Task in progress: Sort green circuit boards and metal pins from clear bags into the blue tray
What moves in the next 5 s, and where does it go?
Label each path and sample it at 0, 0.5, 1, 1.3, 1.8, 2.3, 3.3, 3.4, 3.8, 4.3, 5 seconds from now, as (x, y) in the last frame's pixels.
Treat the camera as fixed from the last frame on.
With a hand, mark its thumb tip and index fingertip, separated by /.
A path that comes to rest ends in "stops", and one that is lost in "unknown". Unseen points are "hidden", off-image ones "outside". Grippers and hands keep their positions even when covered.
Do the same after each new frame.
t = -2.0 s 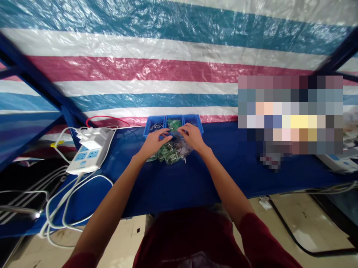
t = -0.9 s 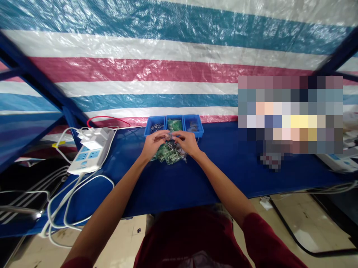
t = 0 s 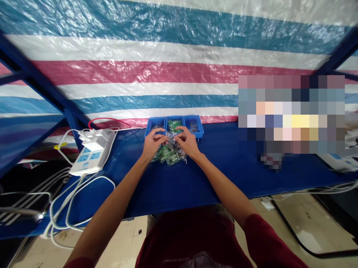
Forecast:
small clear plastic bag: (171, 138) (171, 137) (170, 138) (171, 138) (170, 138) (170, 138) (157, 129) stops
left hand: (169, 136)/(166, 132) (171, 140)/(168, 137) (169, 138)/(166, 134) (171, 139)/(168, 139) (169, 136)/(162, 134) (170, 139)/(168, 136) (156, 130)/(156, 127) (156, 132)/(157, 130) (164, 137)/(167, 138) (168, 142)/(170, 142) (167, 141)/(169, 142)
right hand: (175, 137)/(172, 131) (173, 136)/(172, 138) (173, 139)/(169, 137) (173, 137)/(172, 138) (171, 142)/(168, 137) (173, 137)/(173, 139) (176, 135)/(172, 137) (176, 138)/(172, 137) (174, 144)/(170, 142) (175, 145)/(172, 143) (173, 145)/(173, 143)

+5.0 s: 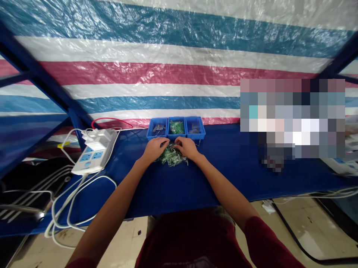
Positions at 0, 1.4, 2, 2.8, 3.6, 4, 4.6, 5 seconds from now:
small clear plastic bag: hidden hidden hidden (160, 127) (171, 129) (186, 122) (182, 144) (175, 141)
left hand: (169, 142)/(171, 142) (170, 139)/(170, 140) (158, 130)/(160, 127) (158, 125)/(161, 123) (169, 125)/(169, 124) (165, 134)/(166, 134) (174, 149)/(174, 147) (173, 141)/(172, 136)
right hand: (174, 146)/(175, 144) (174, 137)/(174, 143) (179, 134)/(179, 142) (178, 136)/(179, 144) (176, 135)/(175, 133) (189, 126)/(186, 127) (186, 144)/(186, 145) (179, 136)/(180, 138)

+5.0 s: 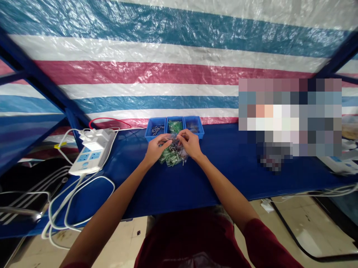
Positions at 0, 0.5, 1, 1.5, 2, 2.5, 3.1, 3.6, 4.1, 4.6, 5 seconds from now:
small clear plastic bag: (174, 141) (171, 140) (172, 139) (168, 139) (161, 128) (158, 130) (158, 130) (158, 130) (158, 130) (158, 130) hidden
left hand: (172, 141)/(171, 136) (169, 139)/(168, 142) (172, 142)/(170, 141) (168, 137)/(168, 141) (159, 128)/(158, 127) (167, 141)/(167, 141) (173, 144)/(173, 144) (171, 142)/(170, 142) (169, 140)/(169, 141) (169, 139)/(168, 139) (170, 141)/(166, 136)
right hand: (177, 136)/(179, 138) (175, 140)/(171, 140) (173, 139)/(172, 141) (172, 141)/(171, 142) (181, 134)/(176, 131) (178, 148)/(178, 149) (177, 142)/(175, 143) (175, 138)/(173, 140) (174, 139)/(173, 142) (179, 134)/(176, 137) (173, 140)/(170, 141)

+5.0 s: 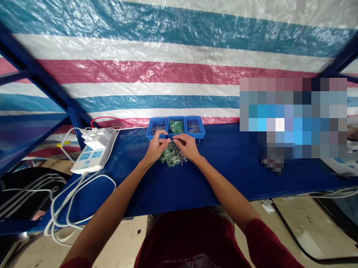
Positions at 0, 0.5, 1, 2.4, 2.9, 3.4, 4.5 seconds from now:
left hand: (171, 140)/(167, 136) (172, 139)/(170, 140) (167, 136)/(165, 138) (164, 134)/(166, 134) (172, 139)/(172, 141) (169, 138)/(169, 138) (163, 134)/(165, 133)
right hand: (174, 139)/(171, 140) (175, 137)/(174, 141) (177, 135)/(176, 142) (172, 148)/(175, 151) (177, 134)/(177, 137) (174, 138)/(174, 143) (182, 149)/(181, 149)

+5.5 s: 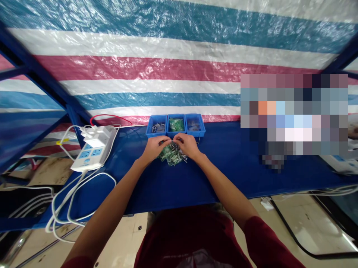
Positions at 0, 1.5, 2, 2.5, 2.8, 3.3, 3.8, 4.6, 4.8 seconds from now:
thin metal pin: hidden hidden hidden hidden (176, 137) (170, 137) (171, 136) (160, 128) hidden
left hand: (172, 141)/(171, 143) (168, 133)/(169, 131) (168, 140)/(169, 141) (168, 140)/(170, 141) (167, 137)/(170, 137) (168, 138)/(168, 139) (169, 138)/(169, 140) (159, 129)/(159, 129) (162, 133)/(163, 133)

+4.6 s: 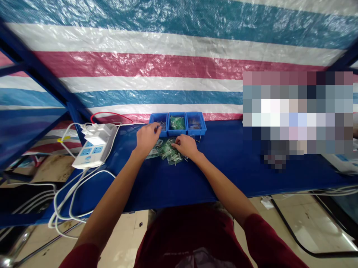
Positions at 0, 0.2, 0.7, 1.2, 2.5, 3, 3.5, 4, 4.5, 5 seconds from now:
clear bag of green circuit boards: (153, 153) (153, 153) (153, 153) (153, 153) (153, 153) (153, 153) (165, 151) (168, 147) (173, 135) (175, 136)
left hand: (160, 128)/(160, 127) (163, 131)/(164, 131) (169, 137)/(169, 138) (171, 137)/(170, 136) (172, 138)/(171, 133) (162, 125)/(164, 124) (172, 164)/(172, 143) (172, 153)/(170, 141) (173, 134)/(170, 136) (175, 137)/(170, 138)
right hand: (173, 144)/(176, 145) (174, 144)/(175, 146) (177, 137)/(175, 138) (174, 135)/(173, 140) (175, 136)/(175, 139) (179, 134)/(177, 139) (179, 155)/(180, 150) (175, 150)/(177, 147) (182, 134)/(175, 130) (177, 135)/(177, 134)

